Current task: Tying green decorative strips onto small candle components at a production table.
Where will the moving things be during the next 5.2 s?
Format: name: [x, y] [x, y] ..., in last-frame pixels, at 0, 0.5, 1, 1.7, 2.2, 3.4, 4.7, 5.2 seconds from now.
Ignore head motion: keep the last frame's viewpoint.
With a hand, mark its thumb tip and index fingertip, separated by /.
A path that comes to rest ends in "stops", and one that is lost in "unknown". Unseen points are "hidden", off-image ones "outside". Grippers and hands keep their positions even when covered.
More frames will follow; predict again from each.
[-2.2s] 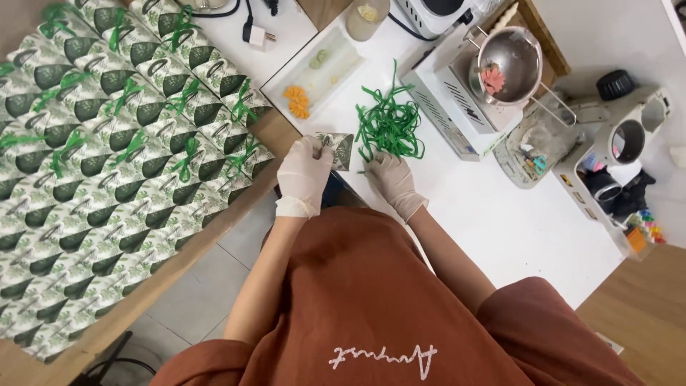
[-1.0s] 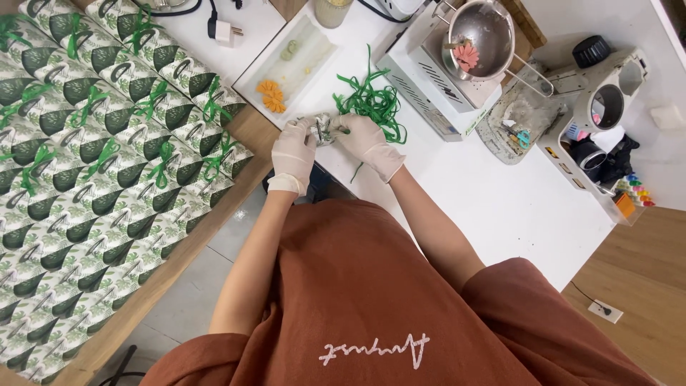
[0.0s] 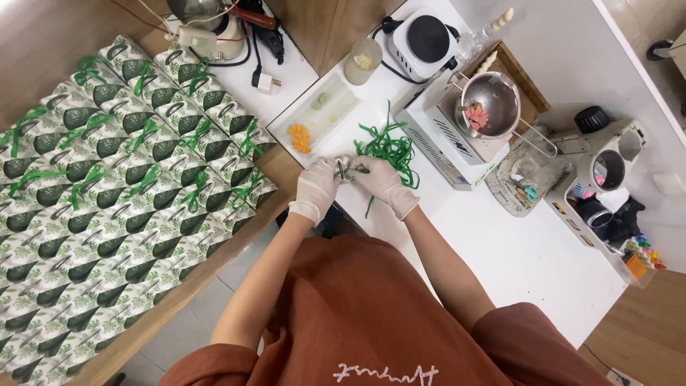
small leaf-patterned gift box: [341, 168] [341, 174] [342, 175] [368, 167] [372, 165] [361, 177] [376, 172] [369, 172]
green ribbon strip: [366, 196] [364, 186] [369, 178] [378, 167] [381, 173] [381, 170] [358, 173] [352, 175]
left hand: [339, 178]/[328, 167] [331, 179]/[325, 175] [340, 158]/[345, 159] [373, 172]/[373, 155] [376, 168]/[372, 157] [361, 185]/[359, 184] [332, 192]/[333, 186] [330, 186]/[330, 182]
right hand: [351, 174]/[352, 170] [353, 178]/[355, 174] [390, 182]/[388, 177] [372, 166]/[373, 156] [385, 158]/[386, 142] [395, 159]/[384, 158] [397, 149]/[395, 150] [394, 150]/[394, 152]

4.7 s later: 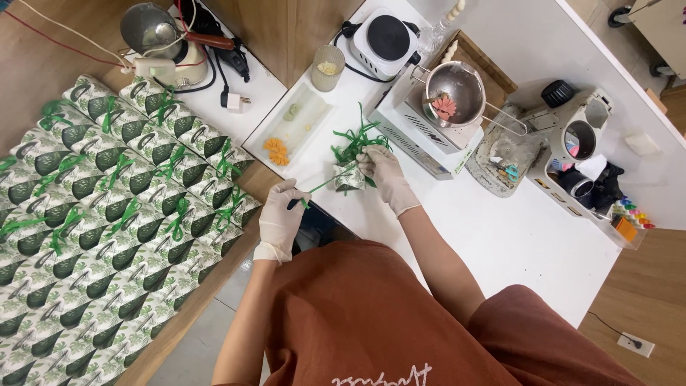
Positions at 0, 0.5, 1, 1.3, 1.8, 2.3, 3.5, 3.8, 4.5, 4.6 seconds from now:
small leaf-patterned gift box: [348, 176] [341, 177] [331, 171] [339, 170] [341, 175] [332, 180] [337, 170] [339, 165] [358, 178] [360, 173]
green ribbon strip: [330, 180] [325, 182] [323, 172] [345, 177] [349, 181] [343, 179] [342, 164] [346, 162] [351, 167] [351, 159]
left hand: [306, 202]/[306, 197] [303, 197]/[302, 194] [293, 191]/[285, 172] [331, 183]/[326, 163] [336, 180]/[333, 174] [324, 171]/[324, 177] [334, 157]/[331, 155] [334, 152]/[326, 149] [350, 166]/[353, 166] [343, 159]/[347, 160]
right hand: [367, 150]/[365, 151] [364, 151]/[364, 153] [365, 154]/[370, 146] [353, 176]/[349, 154] [354, 178]/[359, 174] [344, 181]/[346, 177] [353, 154]/[350, 154] [356, 153]/[352, 152] [355, 151]/[351, 147] [362, 144]/[354, 141]

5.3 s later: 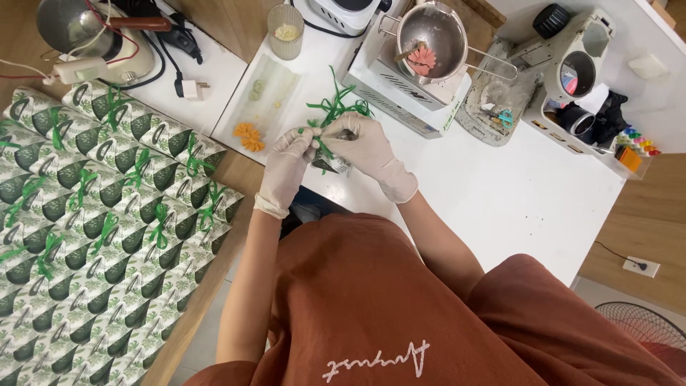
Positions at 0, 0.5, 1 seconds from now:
small leaf-patterned gift box: [330, 159] [317, 165] [324, 162]
left hand: [307, 134]/[313, 133] [320, 142]/[318, 140] [317, 145]/[310, 140]

